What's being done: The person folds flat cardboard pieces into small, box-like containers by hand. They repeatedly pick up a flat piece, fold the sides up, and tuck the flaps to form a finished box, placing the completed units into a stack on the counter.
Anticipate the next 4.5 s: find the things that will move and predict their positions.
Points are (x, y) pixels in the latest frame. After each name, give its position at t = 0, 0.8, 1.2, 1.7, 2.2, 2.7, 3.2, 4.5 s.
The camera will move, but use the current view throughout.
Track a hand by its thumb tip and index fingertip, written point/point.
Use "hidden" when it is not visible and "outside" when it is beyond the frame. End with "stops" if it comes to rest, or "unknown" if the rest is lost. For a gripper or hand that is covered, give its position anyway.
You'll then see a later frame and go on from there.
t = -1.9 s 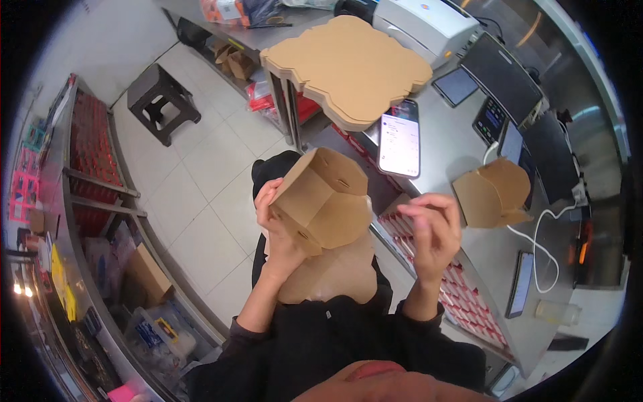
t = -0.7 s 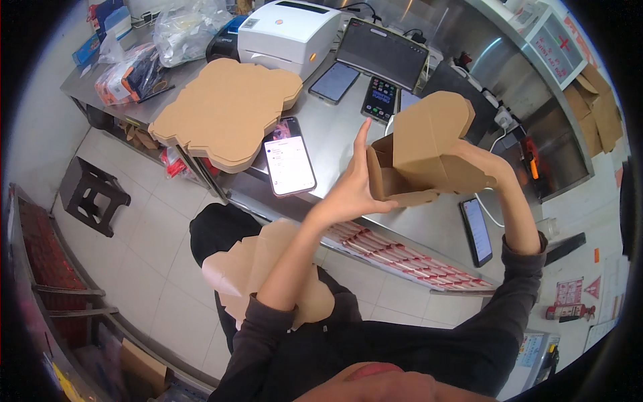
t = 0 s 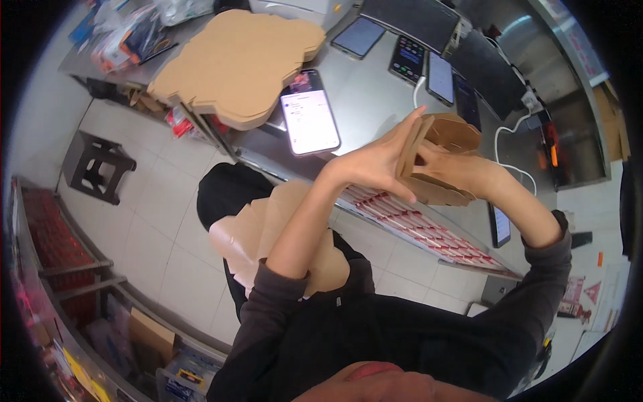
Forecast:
brown cardboard takeout box: (448, 157) (423, 84) stops
brown cardboard takeout box: (417, 161) (412, 100) stops
foldable brown cardboard box blank: (273, 241) (273, 241) (273, 241) (273, 241) (273, 241) (273, 241) (274, 243) (227, 227)
left hand: (414, 201)/(423, 109) (273, 229)/(256, 201) (233, 240)/(216, 222) (225, 237)/(214, 226) (224, 255)/(213, 240) (232, 247)/(217, 233) (221, 248)/(209, 236) (207, 291)/(196, 271)
right hand: (430, 187)/(402, 172) (347, 148)/(340, 127) (352, 122)/(339, 126) (358, 185)/(347, 166) (271, 220)/(258, 203) (270, 221)/(259, 203) (338, 122)/(336, 106) (301, 223)/(282, 218)

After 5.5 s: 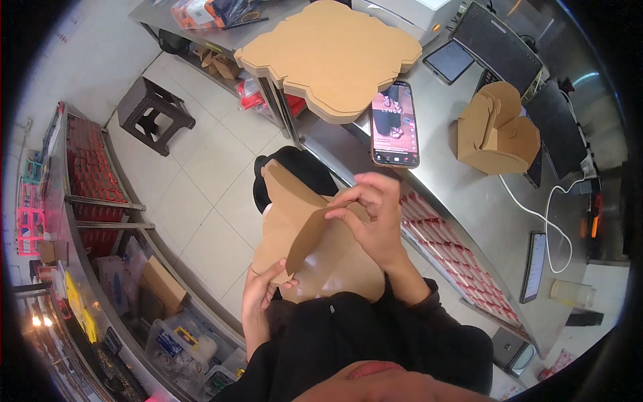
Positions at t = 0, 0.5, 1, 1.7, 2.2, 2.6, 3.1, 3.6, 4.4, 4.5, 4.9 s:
foldable brown cardboard box blank: (296, 223) (279, 216) (275, 222) (275, 228) (293, 231) (294, 223) (281, 228) (287, 263) (276, 223) (276, 223) (281, 216)
left hand: (281, 261)/(282, 251) (279, 237)/(261, 213) (267, 238)/(259, 224) (267, 241)/(260, 227) (294, 259)/(283, 250) (297, 290)/(310, 280) (286, 301)/(299, 291) (278, 317)/(287, 306) (281, 259)/(264, 238) (284, 264)/(268, 244) (286, 257)/(270, 238)
right hand: (332, 210)/(352, 187) (308, 196)/(328, 178) (299, 233)/(300, 237) (312, 250)/(316, 241) (327, 241)/(327, 221) (417, 140)/(415, 125) (352, 224)/(339, 215) (338, 271)/(329, 266) (308, 276)/(297, 268) (307, 279)/(299, 267) (311, 266)/(324, 268)

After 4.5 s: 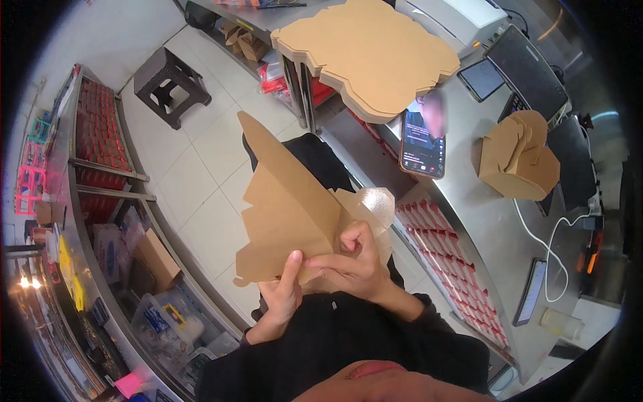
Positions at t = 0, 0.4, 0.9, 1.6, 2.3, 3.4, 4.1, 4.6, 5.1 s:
foldable brown cardboard box blank: (291, 213) (297, 207) (302, 206) (310, 223) (305, 237) (311, 263) (315, 270) (292, 209) (319, 236)
left hand: (294, 256)/(280, 234) (298, 249)/(283, 227) (298, 243)/(286, 217) (308, 252)/(306, 228) (295, 239)/(296, 225) (308, 253)/(312, 251) (321, 269)/(319, 258) (314, 265)/(322, 257) (310, 298)/(323, 289)
right hand: (315, 274)/(311, 262) (322, 262)/(335, 266) (314, 252)/(356, 209) (329, 226)/(330, 192) (324, 230)/(327, 221) (329, 260)/(329, 261) (331, 274)/(333, 258) (432, 165)/(433, 147) (374, 229)/(366, 217)

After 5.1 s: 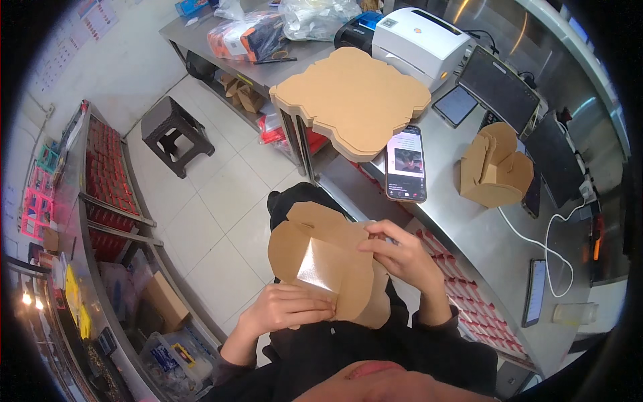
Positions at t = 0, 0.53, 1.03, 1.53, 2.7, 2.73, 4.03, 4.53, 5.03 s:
foldable brown cardboard box blank: (321, 263) (323, 283) (303, 260) (310, 248) (336, 264) (335, 265) (329, 244) (355, 241) (558, 231)
left hand: (317, 319)/(328, 310) (301, 322)/(302, 315) (302, 282)/(294, 253) (315, 265)/(302, 249) (337, 313)/(274, 229) (336, 317)/(278, 231) (335, 287)/(322, 248) (356, 265)/(327, 235) (412, 197)/(403, 166)
right hand: (370, 254)/(362, 243) (355, 275)/(360, 252) (340, 287)/(332, 284) (332, 274)/(345, 277) (396, 229)/(346, 214) (391, 229)/(342, 217) (345, 296)/(360, 196) (393, 274)/(399, 235) (531, 207)/(550, 181)

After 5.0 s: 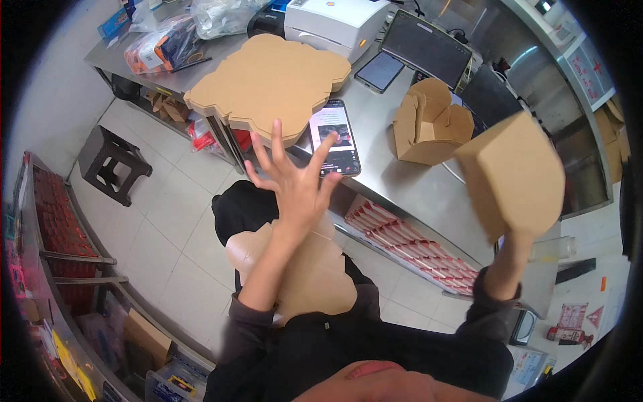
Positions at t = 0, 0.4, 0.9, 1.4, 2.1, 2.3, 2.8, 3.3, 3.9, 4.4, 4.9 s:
brown cardboard takeout box: (426, 134) (426, 134) (426, 143) (412, 137) (422, 144) (421, 144) (421, 149) (415, 149) stops
foldable brown cardboard box blank: (512, 176) (485, 105) (450, 119) (437, 118) (450, 126) stops
foldable brown cardboard box blank: (301, 273) (301, 273) (301, 273) (301, 273) (301, 273) (301, 273) (301, 273) (301, 273) (301, 273) (289, 257) (249, 222)
left hand: (344, 173)/(329, 142) (311, 173)/(297, 158) (320, 181)/(309, 163) (330, 194)/(325, 175) (434, 165)/(399, 106) (434, 166)/(399, 111) (433, 170)/(400, 113) (429, 201)/(409, 147) (283, 251)/(268, 225) (273, 258)/(264, 245) (219, 282)/(202, 265)
right hand: (478, 157)/(493, 128) (483, 105)/(480, 78) (438, 126)/(420, 100) (422, 133)/(400, 109) (432, 155)/(405, 133) (430, 161)/(406, 138) (436, 170)/(419, 153) (442, 149)/(428, 135) (369, 213)/(375, 206) (287, 248)/(277, 234) (320, 220)/(323, 199)

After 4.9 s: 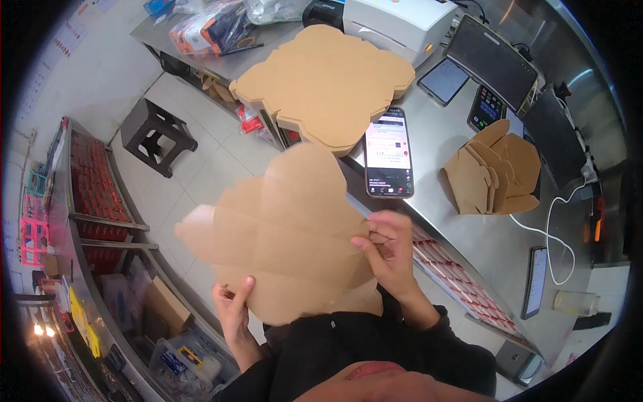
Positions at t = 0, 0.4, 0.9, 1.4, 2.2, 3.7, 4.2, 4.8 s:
foldable brown cardboard box blank: (286, 241) (288, 246) (289, 262) (282, 268) (282, 258) (283, 271) (288, 281) (292, 266)
left hand: (247, 279)/(233, 259) (243, 280)/(233, 261) (272, 276)/(264, 259) (285, 302)/(275, 281) (280, 282)/(277, 276) (285, 332)/(296, 321) (284, 341)/(296, 327) (290, 342)/(294, 301)
right hand: (362, 239)/(368, 219) (362, 253)/(350, 246) (341, 254)/(347, 244) (314, 268)/(321, 266) (313, 282)/(314, 287) (351, 268)/(342, 262) (350, 270)/(349, 264) (340, 288)/(324, 288)

